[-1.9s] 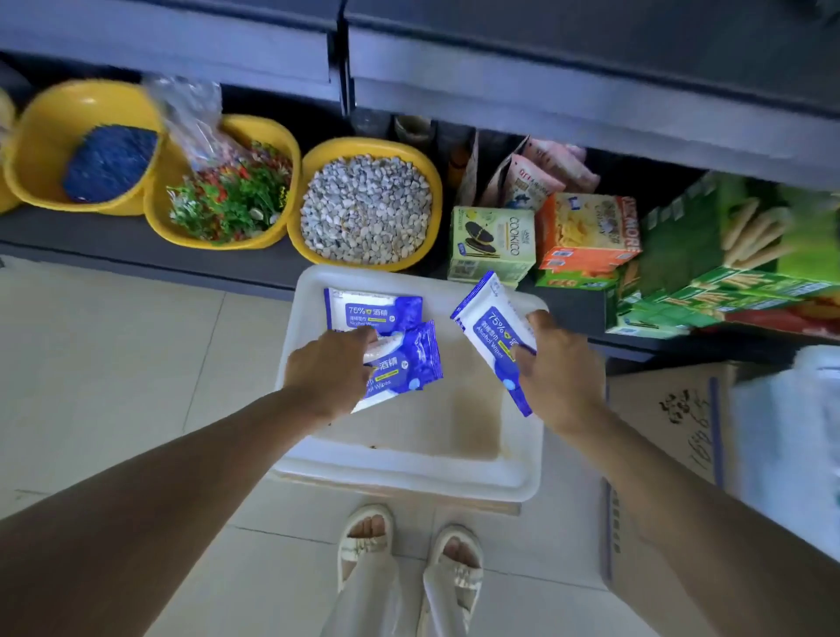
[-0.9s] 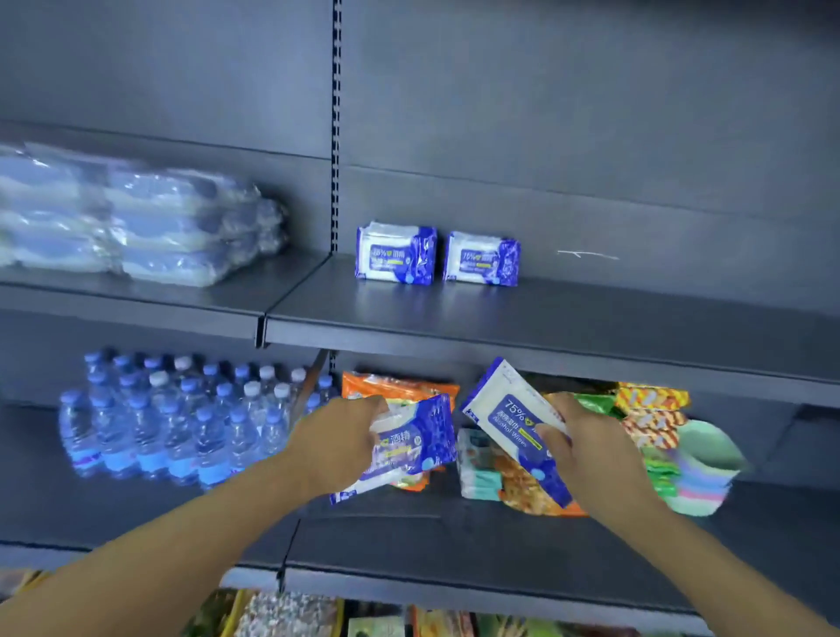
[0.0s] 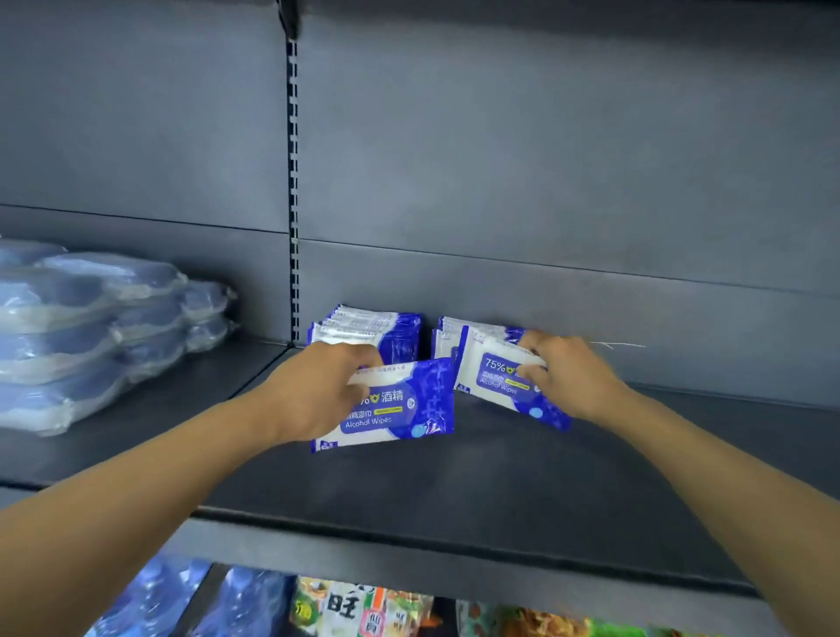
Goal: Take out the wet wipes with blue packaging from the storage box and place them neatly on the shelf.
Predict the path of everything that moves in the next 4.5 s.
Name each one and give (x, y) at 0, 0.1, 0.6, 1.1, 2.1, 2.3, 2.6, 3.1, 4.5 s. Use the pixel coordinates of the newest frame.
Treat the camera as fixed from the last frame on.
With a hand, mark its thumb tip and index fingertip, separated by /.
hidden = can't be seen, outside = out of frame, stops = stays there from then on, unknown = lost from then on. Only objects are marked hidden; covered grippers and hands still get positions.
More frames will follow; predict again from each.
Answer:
blue alcohol wipes pack: (383, 405) (386, 400) (443, 393) (477, 371) stops
blue alcohol wipes pack: (512, 377) (499, 373) (482, 362) hidden hidden hidden hidden hidden hidden
left hand: (364, 381)/(378, 381) (368, 380)/(383, 380) (426, 372)/(435, 369) (458, 350)/(464, 338) (449, 393)/(467, 316) (445, 383)/(466, 318) (441, 377)/(464, 315) (445, 374)/(460, 321) (465, 369)/(469, 318)
right hand: (520, 364)/(524, 354) (504, 360)/(510, 358) (489, 364)/(501, 333) (545, 335)/(515, 328) (510, 391)/(529, 354) (512, 391)/(533, 356) (502, 402)/(519, 366) (504, 397)/(524, 357) (522, 385)/(554, 341)

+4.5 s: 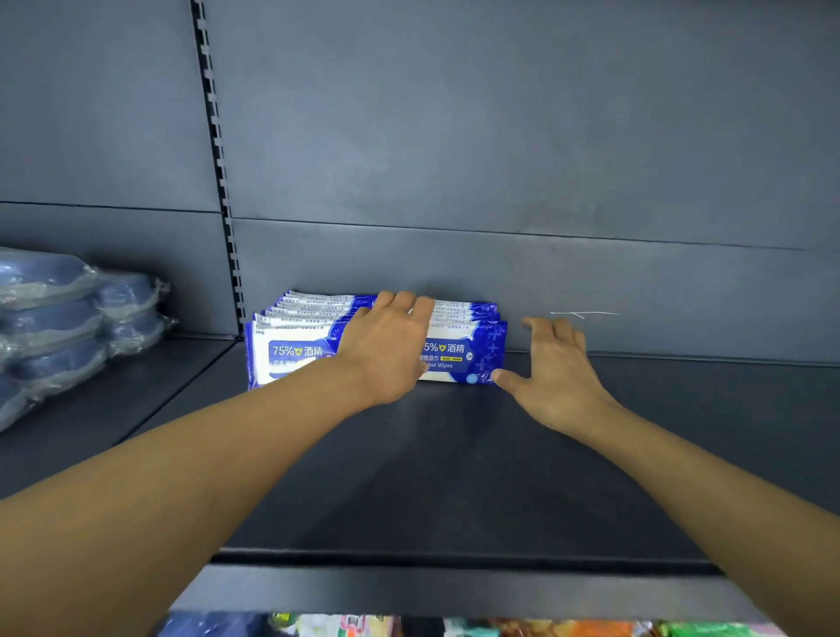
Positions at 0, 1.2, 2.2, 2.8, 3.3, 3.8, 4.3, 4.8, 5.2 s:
blue alcohol wipes pack: (442, 351) hidden hidden hidden hidden hidden (411, 363) (411, 363) hidden
blue alcohol wipes pack: hidden outside outside outside outside outside outside (323, 441) (381, 391)
blue alcohol wipes pack: hidden outside outside outside outside outside hidden (479, 409) (451, 355)
left hand: (426, 355)/(428, 297) outside outside outside outside outside outside (277, 397)/(294, 416) (337, 363)/(361, 371)
right hand: (490, 368)/(523, 316) outside outside outside outside outside outside (506, 359)/(515, 361) (454, 335)/(457, 331)

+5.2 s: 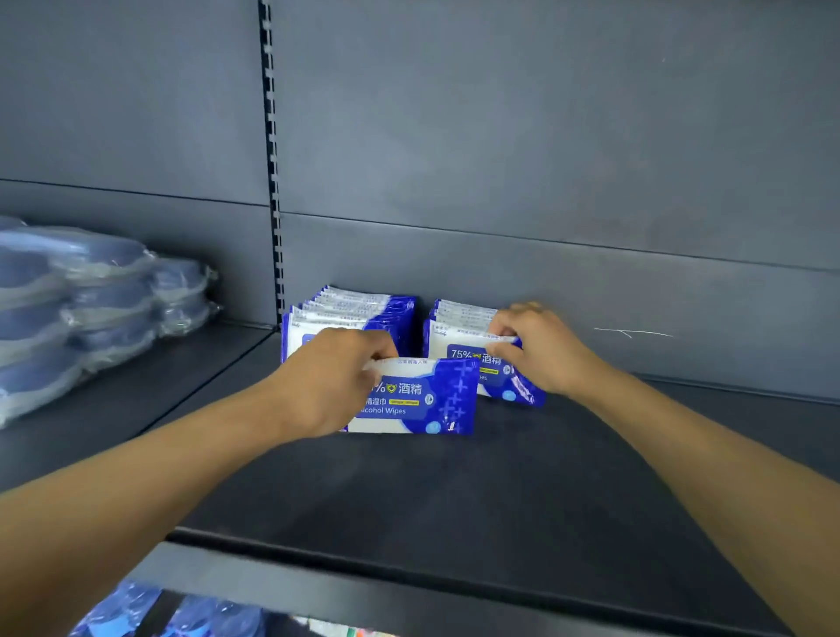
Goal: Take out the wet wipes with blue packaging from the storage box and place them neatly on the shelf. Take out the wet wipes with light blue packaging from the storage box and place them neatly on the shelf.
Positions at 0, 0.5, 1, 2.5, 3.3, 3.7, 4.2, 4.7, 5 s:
blue alcohol wipes pack: (408, 395) (444, 392) (477, 369) (481, 371) stops
left hand: (367, 363)/(390, 373) (415, 358)/(432, 358) (453, 345)/(468, 331) (417, 367)/(443, 315) (458, 383)/(445, 343) outside outside outside outside
right hand: (487, 344)/(492, 340) (507, 342)/(505, 323) (534, 373)/(535, 328) (529, 361)/(551, 331) (548, 408)/(566, 352) outside outside outside outside

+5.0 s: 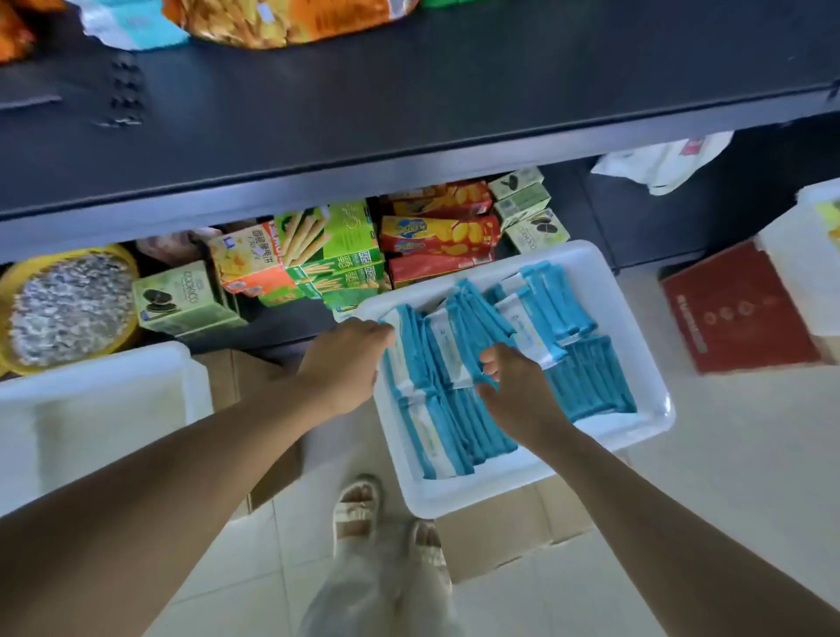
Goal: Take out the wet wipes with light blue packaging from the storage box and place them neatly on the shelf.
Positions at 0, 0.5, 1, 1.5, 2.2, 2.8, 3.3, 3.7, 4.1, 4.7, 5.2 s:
light blue wipes pack: (399, 355) (401, 361) (416, 329) outside hidden hidden hidden hidden hidden hidden hidden
light blue wipes pack: (448, 347) (445, 340) (500, 314) hidden hidden hidden hidden hidden hidden hidden hidden
left hand: (370, 358)/(387, 336) (385, 347)/(406, 328) (413, 308)/(422, 299) unknown
right hand: (478, 381)/(481, 360) (454, 350)/(469, 343) (519, 306)/(529, 316) unknown

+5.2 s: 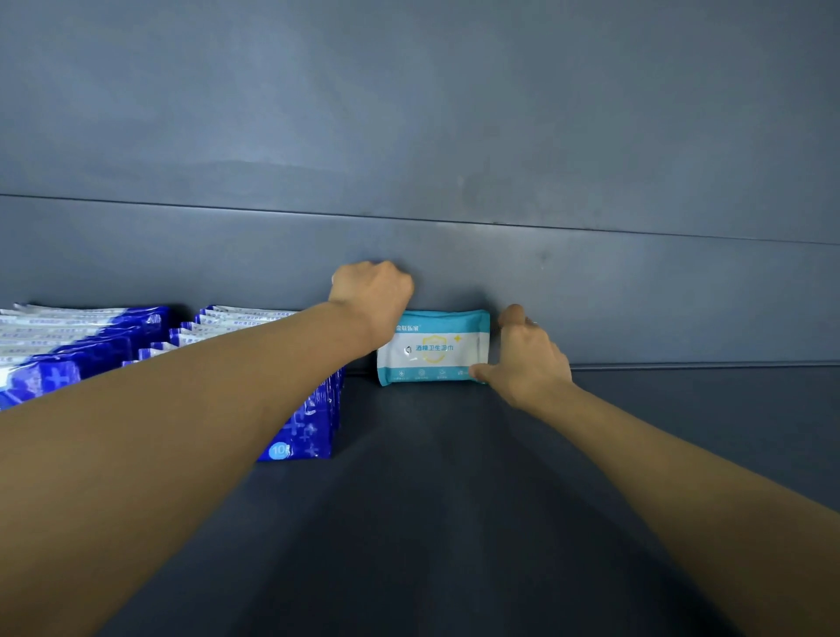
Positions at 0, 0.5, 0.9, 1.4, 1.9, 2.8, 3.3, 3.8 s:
left hand: (375, 314)/(382, 299) (645, 411)/(613, 399) outside outside outside outside outside (588, 602)/outside
right hand: (470, 368)/(501, 327) (710, 444)/(714, 402) outside outside outside outside unknown

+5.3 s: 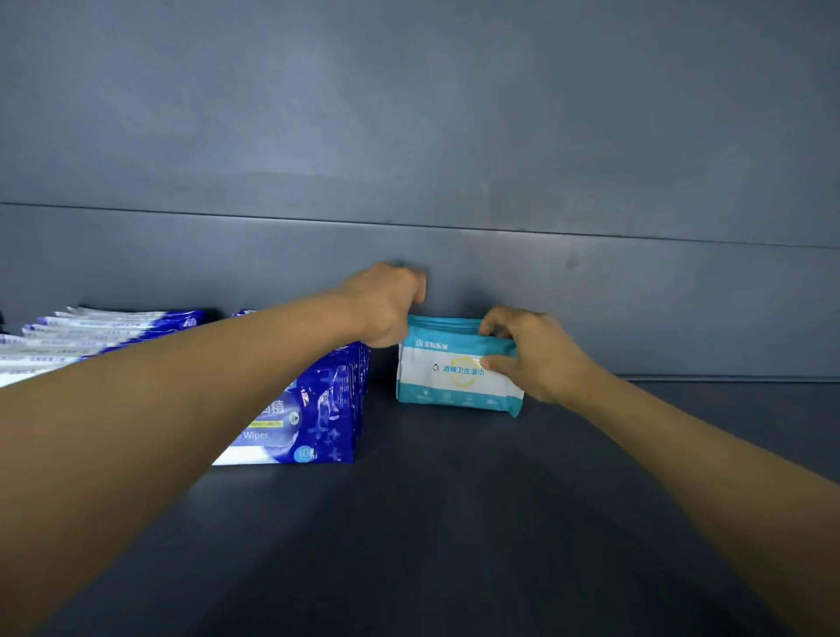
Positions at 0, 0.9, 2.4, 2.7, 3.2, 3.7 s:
left hand: (393, 326)/(413, 302) (423, 351)/(423, 301) outside unknown
right hand: (483, 359)/(481, 338) (494, 376)/(505, 320) outside unknown

